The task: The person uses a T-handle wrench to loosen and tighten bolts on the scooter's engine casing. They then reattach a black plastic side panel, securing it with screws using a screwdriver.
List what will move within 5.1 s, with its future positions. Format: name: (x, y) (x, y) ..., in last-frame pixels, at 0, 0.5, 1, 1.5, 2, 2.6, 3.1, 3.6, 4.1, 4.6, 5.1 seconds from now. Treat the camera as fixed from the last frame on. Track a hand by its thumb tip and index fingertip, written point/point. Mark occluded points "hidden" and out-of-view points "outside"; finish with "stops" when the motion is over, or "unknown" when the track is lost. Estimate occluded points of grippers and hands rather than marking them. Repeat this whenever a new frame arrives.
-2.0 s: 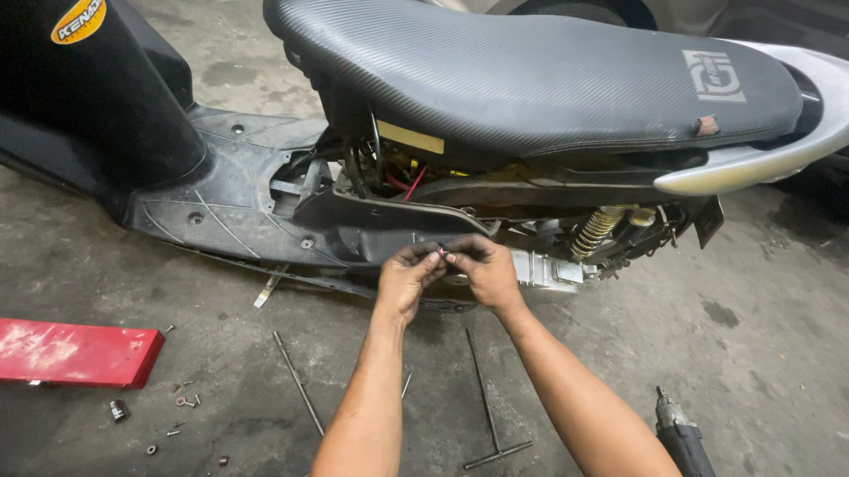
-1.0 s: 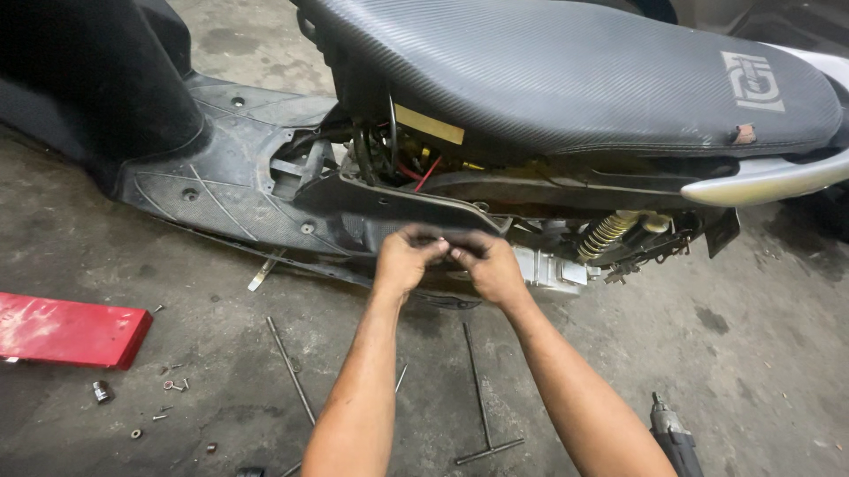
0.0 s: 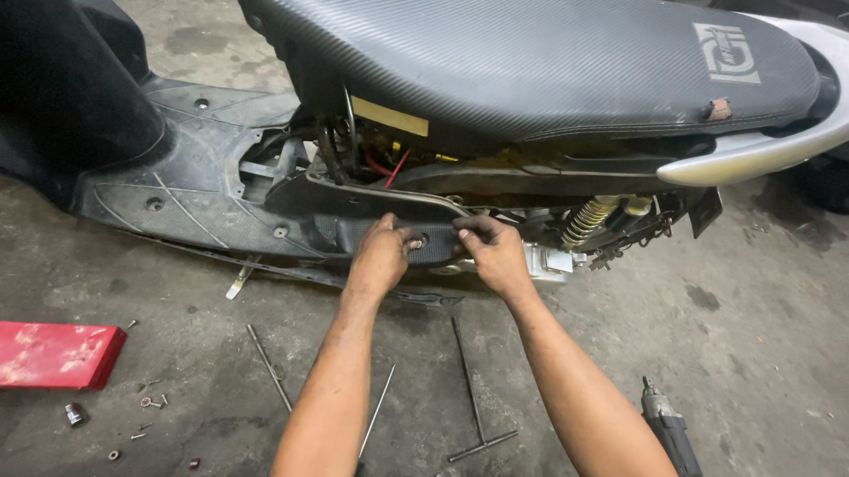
screwdriver with blue and black handle: (371, 425) (371, 425) (371, 425) (375, 412) (301, 332) (452, 212) (440, 213) (420, 250) (445, 143) (459, 146) (489, 185)
left hand: (408, 246)/(413, 232) (413, 243)/(420, 234) (422, 245)/(409, 235) (420, 241)/(421, 231) (420, 239)/(413, 227) (417, 244)/(415, 234) (415, 245)/(415, 235) (415, 243)/(408, 229) (313, 416)/(314, 386) outside/(281, 421) (443, 223)/(436, 211)
right hand: (463, 233)/(455, 223) (458, 232)/(451, 224) (410, 359)/(401, 355) (349, 471)/(335, 454) (445, 323)/(433, 300) (460, 218)/(507, 171) (460, 221)/(502, 173) (451, 248)/(435, 219) (411, 165)/(399, 74) (412, 165)/(396, 78) (407, 144)/(396, 95)

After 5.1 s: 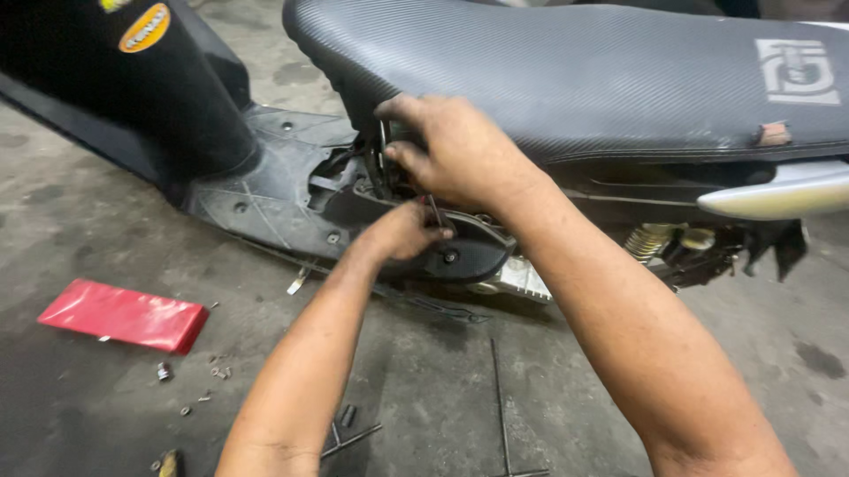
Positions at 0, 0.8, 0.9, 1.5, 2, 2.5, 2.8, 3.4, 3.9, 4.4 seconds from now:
screwdriver with blue and black handle: (427, 192) (377, 216) (371, 219) (366, 218) (362, 215) (370, 219) (372, 220) (374, 211) (376, 228) (387, 193)
left hand: (453, 234)/(451, 222) (436, 243)/(438, 243) (436, 243)/(437, 246) (436, 240)/(438, 244) (436, 241)/(439, 242) (435, 241)/(437, 244) (434, 243)/(437, 246) (434, 247)/(436, 245) (431, 251)/(437, 248) (432, 253)/(440, 235)
right hand: (391, 153)/(387, 108) (369, 186)/(358, 153) (364, 183)/(353, 153) (364, 182)/(353, 155) (325, 166)/(325, 140) (350, 181)/(329, 145) (339, 175)/(324, 135) (342, 159)/(344, 126) (347, 170)/(336, 133) (358, 144)/(362, 108)

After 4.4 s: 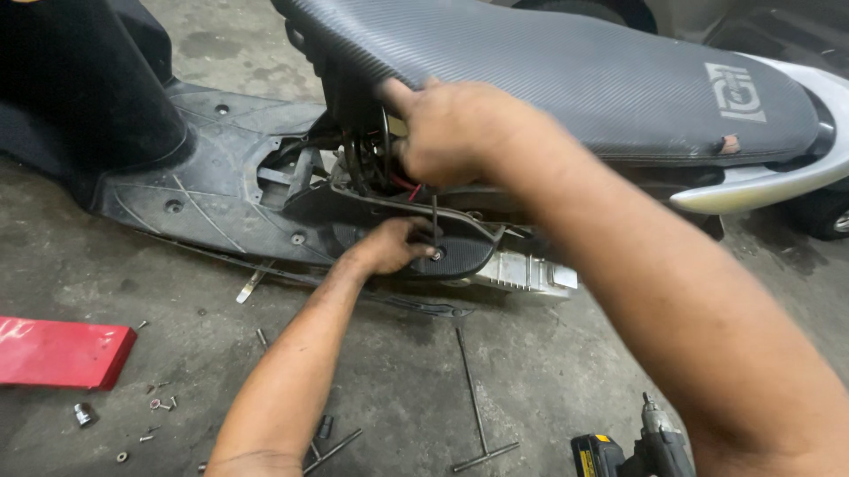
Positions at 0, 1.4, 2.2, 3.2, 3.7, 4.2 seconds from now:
screwdriver with blue and black handle: (434, 196) (432, 218) stops
left hand: (434, 252)/(437, 234) (442, 236)/(442, 234) (444, 240)/(443, 229) (431, 283)/(433, 234) stops
right hand: (411, 147)/(402, 109) (405, 168)/(459, 170) (404, 152)/(433, 138) (418, 174)/(409, 133) (417, 159)/(437, 140) (415, 170)/(396, 115)

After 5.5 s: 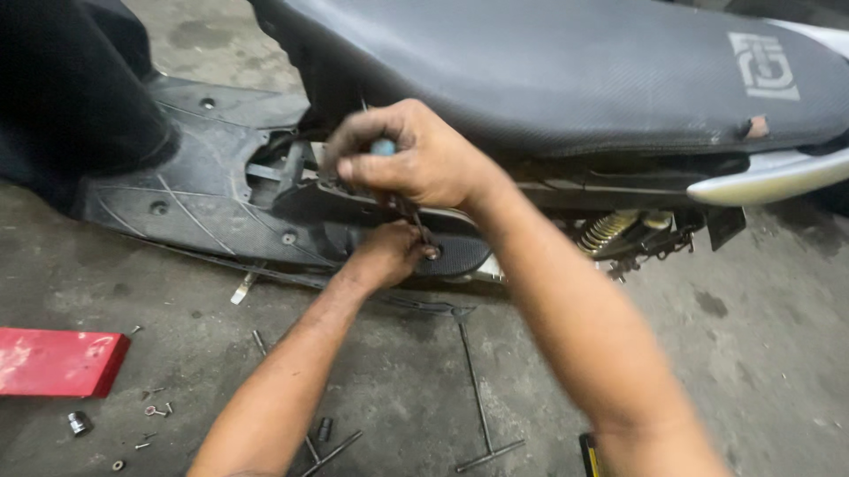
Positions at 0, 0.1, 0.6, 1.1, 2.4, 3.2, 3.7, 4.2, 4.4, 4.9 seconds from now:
screwdriver with blue and black handle: (397, 189) (394, 150) (391, 130) (443, 119) (416, 144) (452, 177) (422, 153) (383, 163) (383, 168) (418, 174)
left hand: (430, 250)/(427, 244) (429, 249)/(427, 246) (427, 247)/(427, 240) (433, 252)/(430, 245) (424, 246)/(423, 245) (434, 252)/(434, 242) (422, 252)/(422, 240) (427, 249)/(425, 239) (413, 250)/(414, 236) (430, 164)/(385, 129)
right hand: (342, 170)/(324, 159) (348, 128)/(334, 107) (346, 97)/(350, 81) (408, 81)/(399, 111) (371, 113)/(382, 139) (434, 156)/(413, 175) (382, 127)/(390, 137) (350, 164)/(360, 178) (334, 167)/(356, 158) (427, 226)/(437, 195)

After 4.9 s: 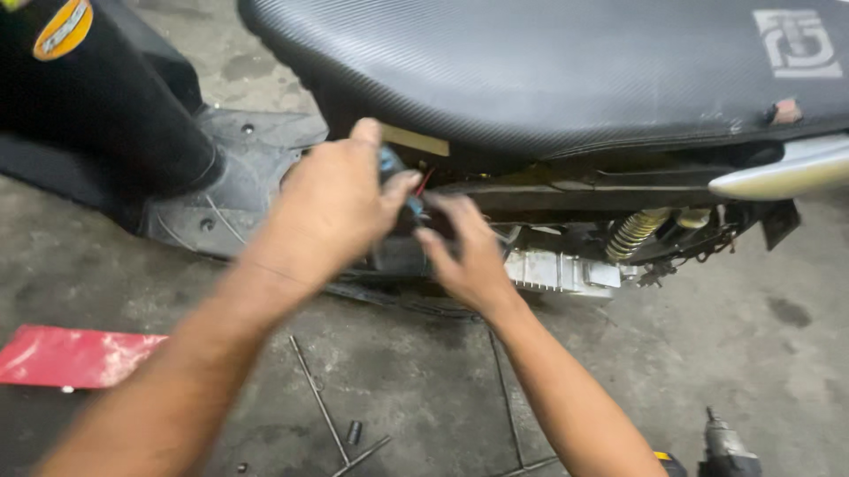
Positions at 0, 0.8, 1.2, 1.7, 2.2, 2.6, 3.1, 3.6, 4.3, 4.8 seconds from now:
screwdriver with blue and black handle: (403, 188) (377, 228) (383, 230) (374, 241) (377, 241) (391, 235) (374, 253) (295, 285) (313, 383) (428, 339)
left hand: (411, 179)/(369, 146) (378, 236)/(333, 223) (385, 233)/(343, 220) (380, 253)/(353, 238) (384, 246)/(352, 241) (371, 243)/(367, 229) (379, 263)/(348, 245) (296, 307)/(269, 281) (309, 395)/(306, 379) (214, 388)/(209, 375)
right hand: (426, 239)/(435, 206) (493, 250)/(501, 252) (500, 245)/(508, 245) (521, 241)/(484, 231) (521, 239)/(487, 230) (521, 239)/(489, 230) (525, 242)/(493, 233) (530, 241)/(507, 246) (310, 413)/(311, 356) (409, 333)/(422, 331)

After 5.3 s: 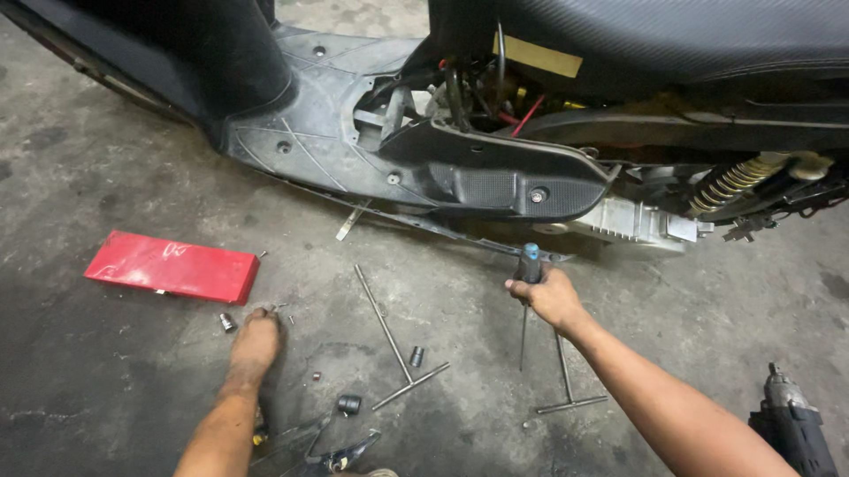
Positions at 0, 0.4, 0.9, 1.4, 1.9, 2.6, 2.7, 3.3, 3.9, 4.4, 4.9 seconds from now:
screwdriver with blue and black handle: (528, 288) (526, 295) (516, 272) (589, 224) (596, 229) (591, 230) (595, 231) (571, 233) (556, 238) (551, 235) (509, 201)
small silver screw: hidden hidden (422, 268) (577, 194) (576, 201) (567, 201) (565, 202) (494, 175) hidden hidden hidden
left hand: (277, 324)/(273, 319) (271, 318)/(268, 317) (425, 282)/(421, 261) (578, 188)/(574, 181) (562, 198)/(562, 194) (560, 204)/(557, 195) (558, 206)/(556, 194) (497, 180)/(489, 171) (397, 182)/(389, 177) stops
right hand: (511, 284)/(524, 287) (508, 295)/(521, 297) (488, 269)/(488, 269) (576, 200)/(579, 195) (582, 206)/(593, 201) (575, 210)/(587, 203) (574, 212)/(587, 202) (539, 225)/(548, 208) (529, 231)/(534, 219) (525, 229)/(529, 219) (479, 206)/(500, 192)

